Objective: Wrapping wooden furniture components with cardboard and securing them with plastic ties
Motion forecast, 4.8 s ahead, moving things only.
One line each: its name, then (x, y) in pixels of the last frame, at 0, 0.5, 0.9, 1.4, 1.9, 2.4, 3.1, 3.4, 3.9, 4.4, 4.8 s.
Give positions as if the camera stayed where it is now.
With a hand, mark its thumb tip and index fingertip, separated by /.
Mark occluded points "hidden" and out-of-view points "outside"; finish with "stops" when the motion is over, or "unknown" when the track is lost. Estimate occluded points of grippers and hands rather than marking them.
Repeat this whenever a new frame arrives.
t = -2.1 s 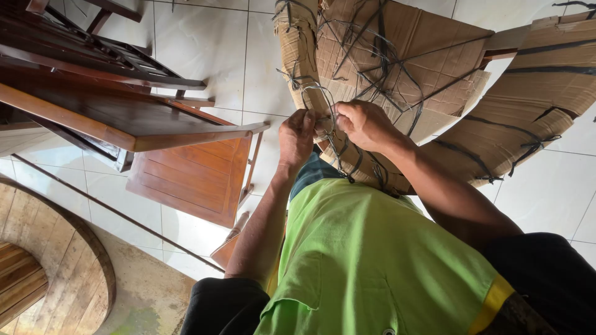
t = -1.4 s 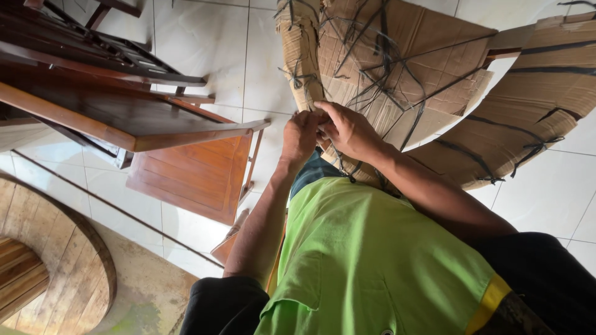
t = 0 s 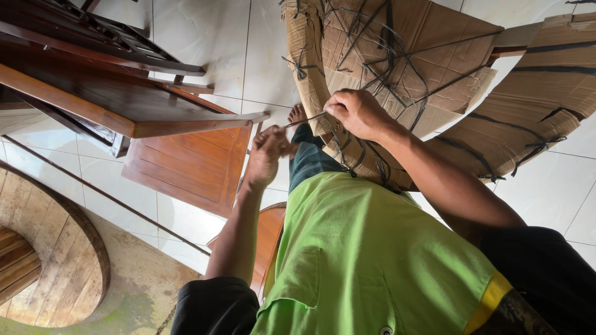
gray plastic tie: (319, 115) (315, 122) (316, 123) (318, 124) (320, 122) (322, 120) (322, 120) (323, 120) (297, 119) (291, 105) (296, 101)
left hand: (286, 129)/(284, 145) (251, 157)/(249, 176) (254, 166)/(250, 184) (273, 185)/(267, 197) (244, 140)/(250, 150) (313, 128)/(313, 124) (299, 134)/(295, 141) (294, 136)/(287, 145) (279, 111)/(287, 116) (264, 127)/(258, 129) (293, 108)/(298, 112)
right hand: (329, 107)/(329, 112) (352, 109)/(354, 116) (342, 108)/(343, 117) (342, 107)/(341, 117) (338, 110)/(336, 118) (336, 112)/(336, 119) (348, 94)/(346, 106) (355, 98)/(352, 108) (310, 116)/(314, 121) (307, 122)/(304, 124) (314, 122)/(308, 125)

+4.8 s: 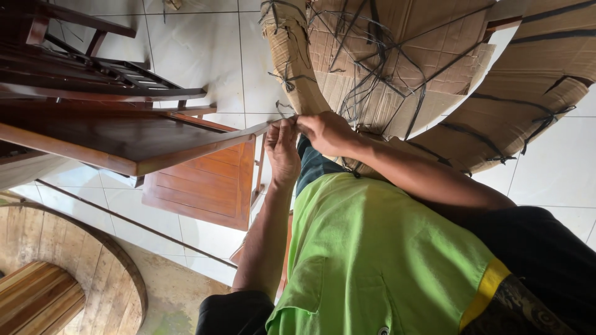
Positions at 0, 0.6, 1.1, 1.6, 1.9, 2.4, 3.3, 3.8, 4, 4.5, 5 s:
gray plastic tie: (287, 114) (301, 99) (300, 98) (299, 95) (296, 100) (297, 105) (301, 121) (300, 123) (301, 124) (309, 123) (298, 80)
left hand: (284, 121)/(290, 124) (311, 120)/(314, 122) (311, 120)/(312, 129) (309, 120)/(311, 123) (304, 117)/(307, 119) (301, 132)/(281, 109) (301, 135)/(305, 133) (305, 130)/(304, 130) (304, 134)/(304, 133) (299, 143)/(299, 141) (291, 80)/(261, 64)
right hand: (308, 131)/(303, 134) (324, 97)/(322, 100) (307, 83)/(303, 58) (313, 125)/(307, 112) (308, 125)/(308, 116) (315, 126)/(315, 131) (305, 123)/(306, 126) (308, 124)/(309, 125) (307, 126)/(309, 127) (323, 109)/(326, 105) (374, 110)/(374, 115)

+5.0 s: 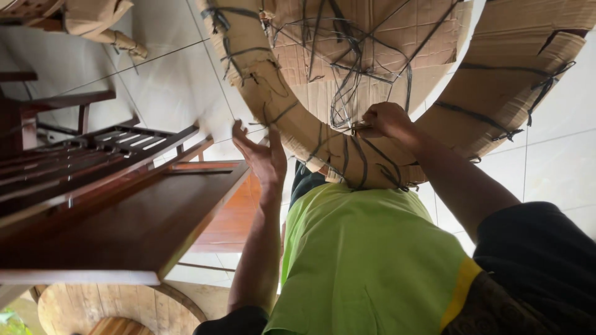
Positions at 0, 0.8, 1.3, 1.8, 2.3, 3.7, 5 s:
bunch of loose plastic ties: (348, 63) (344, 56) (395, 36) (380, 36) (332, 75) (340, 75) (340, 75)
gray plastic tie: hidden hidden hidden hidden hidden (359, 38) (310, 108)
left hand: (274, 128)/(240, 121) (268, 90)/(226, 71) (268, 97)/(229, 78) (349, 103)/(355, 93) (299, 72)/(320, 77) (208, 92)/(224, 90) (257, 136)/(260, 136)
right hand: (365, 117)/(366, 120) (338, 66)/(337, 62) (426, 23)/(434, 13) (410, 25)/(420, 11) (339, 112)/(335, 83) (378, 44)/(381, 59) (312, 100)/(310, 105)

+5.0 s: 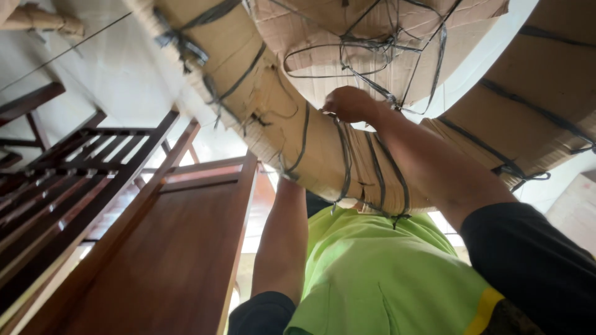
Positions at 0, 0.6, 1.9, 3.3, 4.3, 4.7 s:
gray plastic tie: (328, 114) (351, 146) (338, 186) (298, 211) (324, 191) (304, 206)
left hand: (267, 151)/(271, 150) (263, 222)/(279, 216) (314, 199)/(316, 189) (317, 203)/(322, 209) (306, 200)/(306, 195) (300, 195)/(305, 199)
right hand: (332, 109)/(328, 113) (394, 127)/(396, 130) (353, 191)/(350, 185) (306, 224)/(297, 215) (359, 181)/(354, 175) (313, 219)/(297, 213)

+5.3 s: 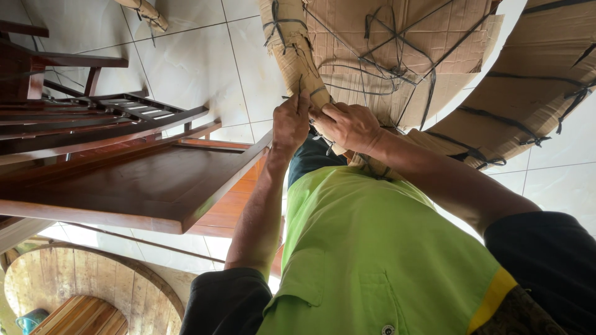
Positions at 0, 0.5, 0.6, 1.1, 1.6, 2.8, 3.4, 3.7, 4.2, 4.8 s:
gray plastic tie: (312, 117) (316, 118) (317, 118) (319, 119) (330, 110) (316, 106) (313, 104) (312, 104) (314, 108) (313, 112)
left hand: (304, 89)/(309, 108) (306, 118)/(308, 112) (321, 127)/(313, 120) (308, 128)/(308, 132) (312, 119)/(322, 115) (318, 105)/(321, 111) (316, 104)/(316, 107) (315, 104)/(312, 102) (312, 106)/(307, 99) (317, 119)/(304, 96)
right hand: (323, 120)/(315, 113) (317, 119)/(319, 122) (320, 119)/(318, 123) (328, 106)/(330, 109) (347, 109)/(352, 114) (330, 107)/(331, 106) (324, 107)/(325, 106) (321, 110)/(323, 109) (323, 111)/(319, 111) (326, 114)/(324, 116)

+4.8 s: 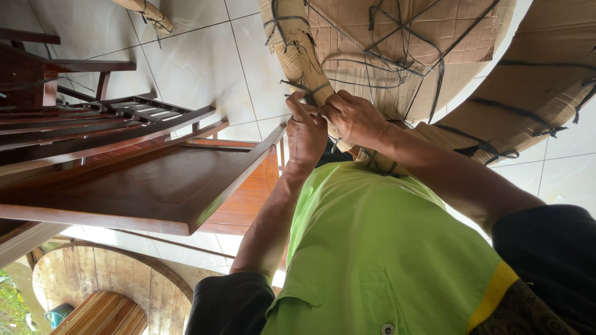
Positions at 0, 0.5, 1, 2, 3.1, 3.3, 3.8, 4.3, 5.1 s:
bunch of loose plastic ties: (374, 69) (374, 69) (374, 69) (374, 69) (384, 48) (381, 28) (384, 44) (388, 39) (350, 16)
gray plastic tie: (317, 109) (321, 112) (322, 112) (316, 121) (316, 121) hidden hidden hidden hidden
left hand: (319, 117)/(305, 95) (314, 115)/(316, 114) (322, 111)/(320, 114) (313, 120)/(315, 125) (321, 81)/(320, 69) (376, 49)/(376, 19) (366, 40)/(372, 52) (382, 50)/(381, 65) outside
right hand: (329, 112)/(327, 114) (327, 113)/(324, 118) (327, 110)/(324, 117) (333, 100)/(338, 104) (386, 60)/(383, 38) (388, 59)/(381, 39) (422, 35)/(445, 7) outside (366, 25)/(364, 42)

